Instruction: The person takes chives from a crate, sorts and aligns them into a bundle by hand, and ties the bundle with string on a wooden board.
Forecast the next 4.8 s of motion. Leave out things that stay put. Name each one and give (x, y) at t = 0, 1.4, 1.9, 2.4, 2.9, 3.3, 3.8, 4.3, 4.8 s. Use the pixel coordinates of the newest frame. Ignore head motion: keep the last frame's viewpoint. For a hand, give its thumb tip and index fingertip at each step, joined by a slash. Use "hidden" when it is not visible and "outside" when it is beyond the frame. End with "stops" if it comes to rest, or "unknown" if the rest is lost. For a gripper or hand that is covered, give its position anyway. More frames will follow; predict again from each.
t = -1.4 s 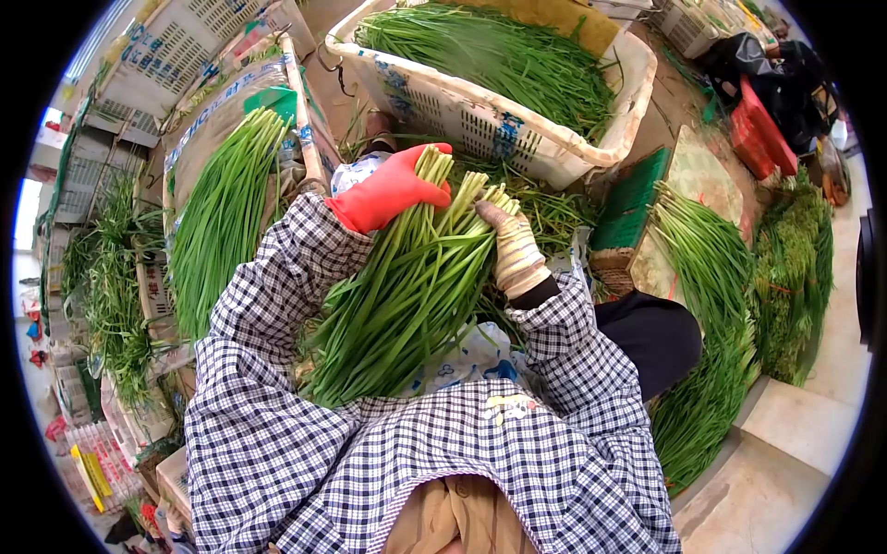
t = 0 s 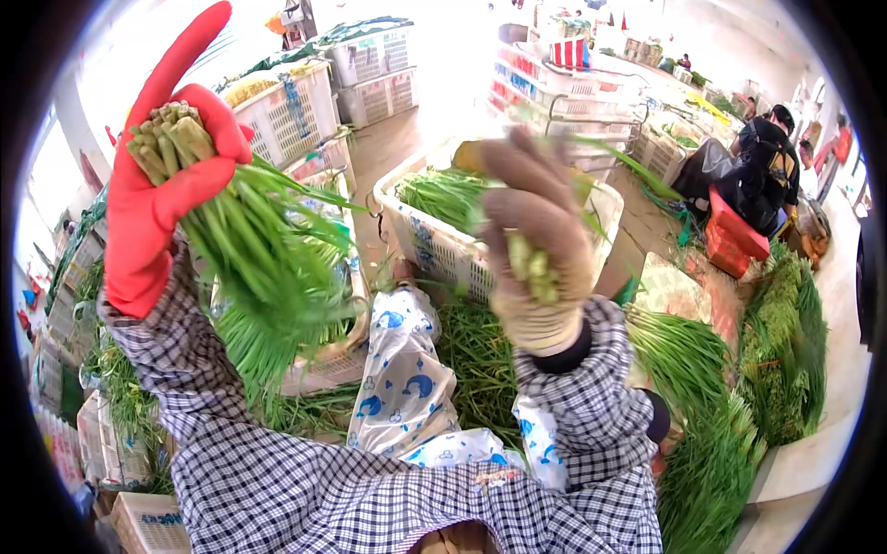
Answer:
bunch of green chives: (249, 235) (467, 409) (460, 402) (460, 405) (466, 401) (464, 395) (462, 404) (571, 333) (631, 288)
left hand: (225, 150)/(215, 25) (450, 400)/(471, 397) (430, 383)/(460, 390) (441, 398)/(464, 389) (441, 415)/(468, 386) (442, 409)/(461, 379) (455, 408)/(478, 414) (384, 399)/(404, 377) (372, 327)/(383, 308)
right hand: (487, 221)/(494, 183) (503, 356)/(500, 321) (496, 314)/(493, 307) (487, 366)/(483, 354) (530, 276)/(522, 249) (610, 324)/(570, 293) (491, 343)/(474, 318) (716, 242)/(701, 225) (773, 200)/(756, 192)

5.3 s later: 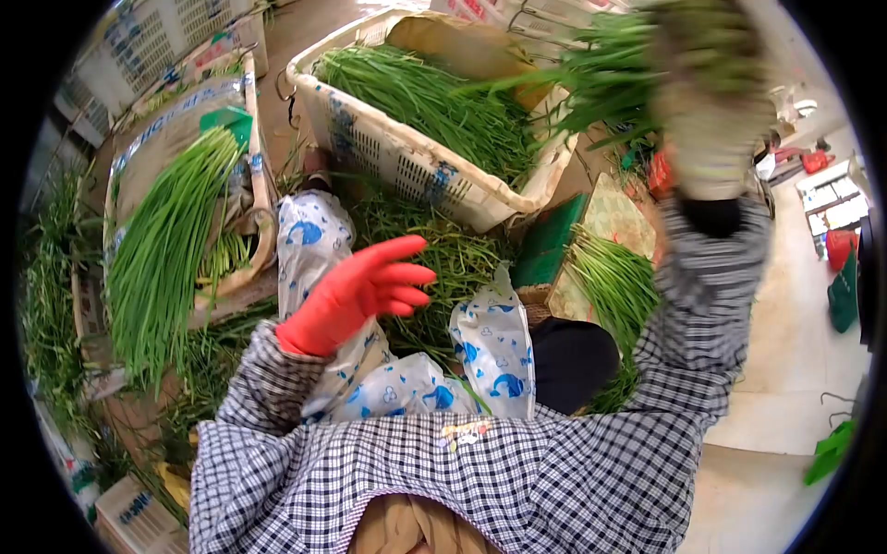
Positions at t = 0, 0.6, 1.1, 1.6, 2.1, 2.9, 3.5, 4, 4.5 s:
bunch of green chives: (624, 69) (471, 175) (456, 183) (450, 204) (445, 206) (429, 212) (438, 217) (442, 212) (480, 117)
left hand: (370, 248)/(414, 243) (383, 273)/(423, 245) (447, 324)/(453, 312) (440, 329)/(446, 317) (438, 327)/(444, 315) (425, 325)/(444, 315) (427, 324)/(445, 314) (434, 325)/(444, 309) (483, 259)/(496, 249)
right hand: (609, 85)/(606, 32) (414, 325)/(385, 282) (444, 272)/(458, 232) (547, 174)/(543, 163) (542, 173)/(540, 170) (457, 187)/(457, 174) (546, 179)/(545, 172) (541, 241)/(537, 224) (492, 208)/(501, 174)

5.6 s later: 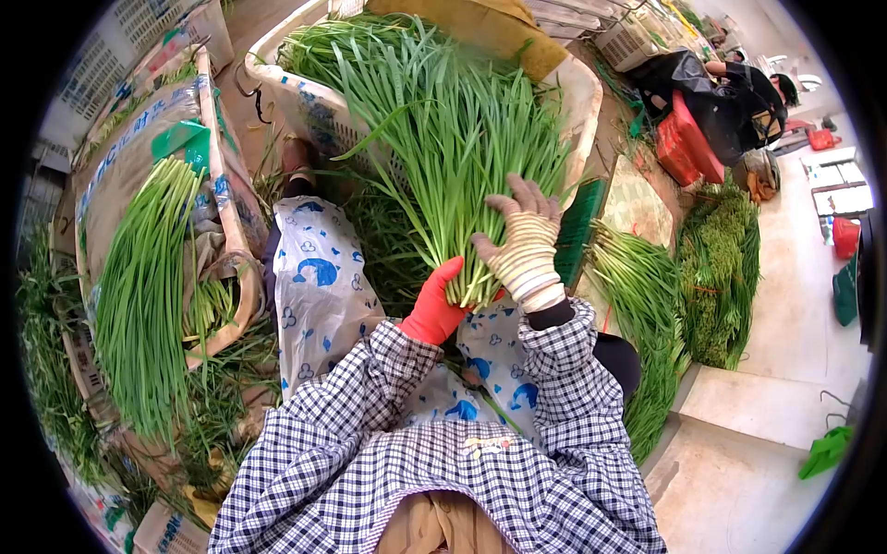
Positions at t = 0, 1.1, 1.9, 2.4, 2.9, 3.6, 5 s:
right hand: (481, 239)/(492, 203) (476, 229)/(478, 207) (484, 186)/(473, 171) (485, 178)/(482, 170) (523, 95)/(512, 73) (466, 195)/(453, 188) (469, 252)/(474, 232)

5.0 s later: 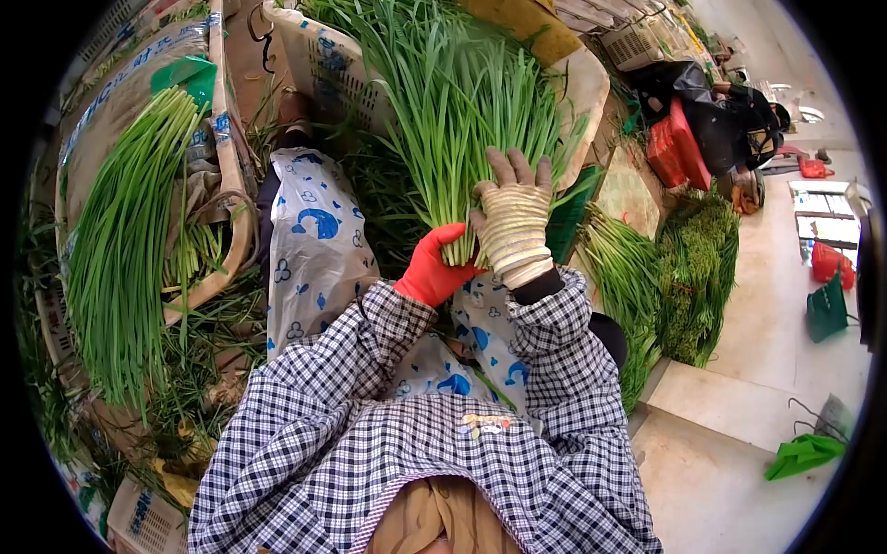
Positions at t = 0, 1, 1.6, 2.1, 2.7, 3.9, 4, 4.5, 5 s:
bunch of green chives: (468, 132) (479, 148) (490, 153) (490, 136) (485, 128) (531, 141) (539, 134) (541, 125) (499, 49)
left hand: (455, 232)/(477, 218) (461, 230)/(480, 224) (470, 227)/(486, 224) (492, 234)/(504, 228) (493, 236)/(503, 236) (492, 255)/(490, 243) (476, 235)/(473, 216) unknown
right hand: (476, 217)/(484, 198) (553, 262)/(550, 239) (554, 231)/(554, 215) (539, 229)/(538, 220) (670, 255)/(678, 244) (536, 247)/(558, 204) (556, 251)/(583, 213) (623, 258)/(632, 243) (559, 248)/(552, 238)

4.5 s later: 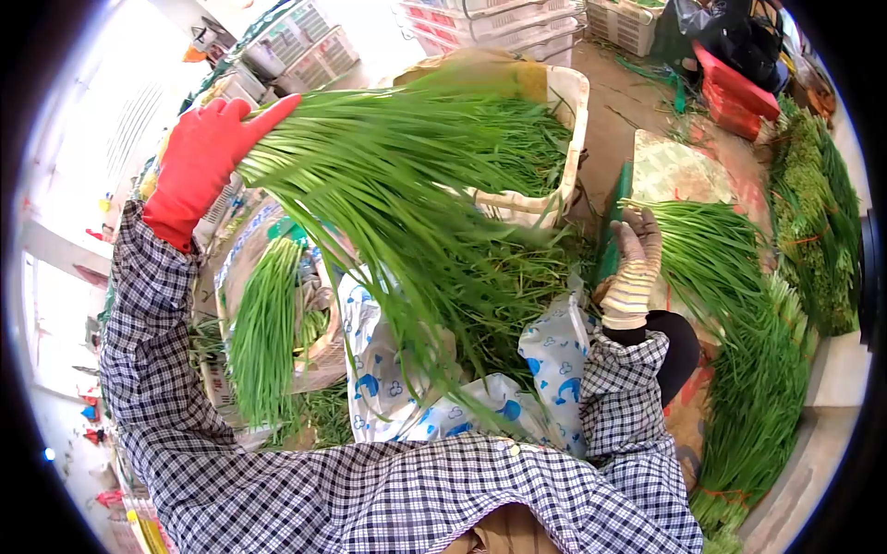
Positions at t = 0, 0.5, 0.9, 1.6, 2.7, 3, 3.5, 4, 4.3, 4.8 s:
bunch of green chives: (381, 180) (360, 155) (343, 134) (327, 137) (306, 147) (314, 188) (361, 189) (368, 228) (363, 195) (338, 193)
left hand: (227, 132)/(296, 92) (182, 135)/(215, 75) (165, 119)/(189, 54) (157, 130)/(159, 69) (138, 151)/(138, 94) (157, 149)/(197, 95) (189, 139)/(231, 93) (216, 166)/(269, 122) (194, 173)/(232, 124) (176, 127)/(233, 72)
right hand: (626, 228)/(639, 209) (566, 253)/(557, 247) (507, 270)/(476, 291) (483, 274)/(480, 250) (507, 200)/(492, 201) (550, 269)/(527, 242) (482, 270)/(462, 255) (480, 237)/(477, 236) (581, 178)/(563, 178) (462, 194)/(489, 48)

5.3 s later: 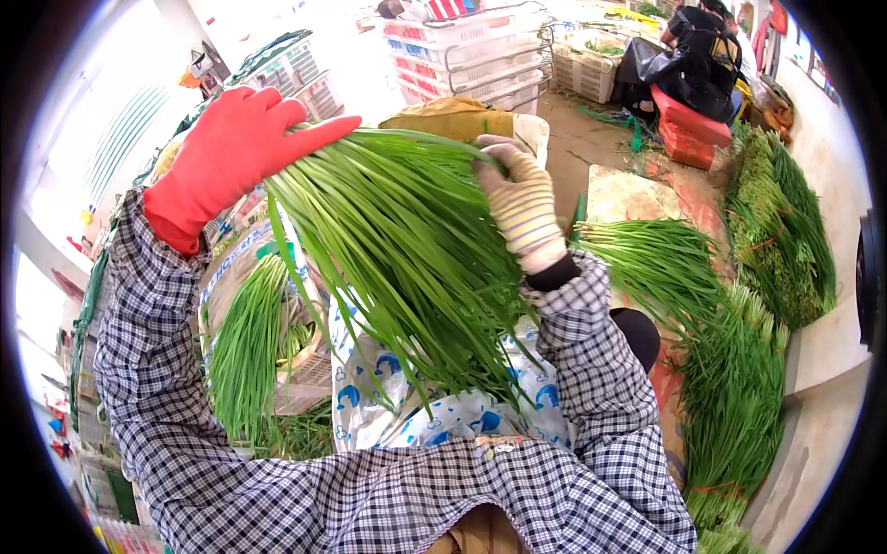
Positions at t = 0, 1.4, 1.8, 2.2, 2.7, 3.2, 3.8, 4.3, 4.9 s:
bunch of green chives: (402, 235) (562, 190) (645, 227) (674, 242) (680, 247) (686, 244) (677, 254) stops
red tying string: hidden hidden (636, 305) (636, 305) (636, 305) (636, 305) (636, 305) (636, 305) (628, 284)
left hand: (271, 133)/(354, 109) outside unknown
right hand: (471, 164)/(477, 153) (531, 167)/(565, 58) unknown

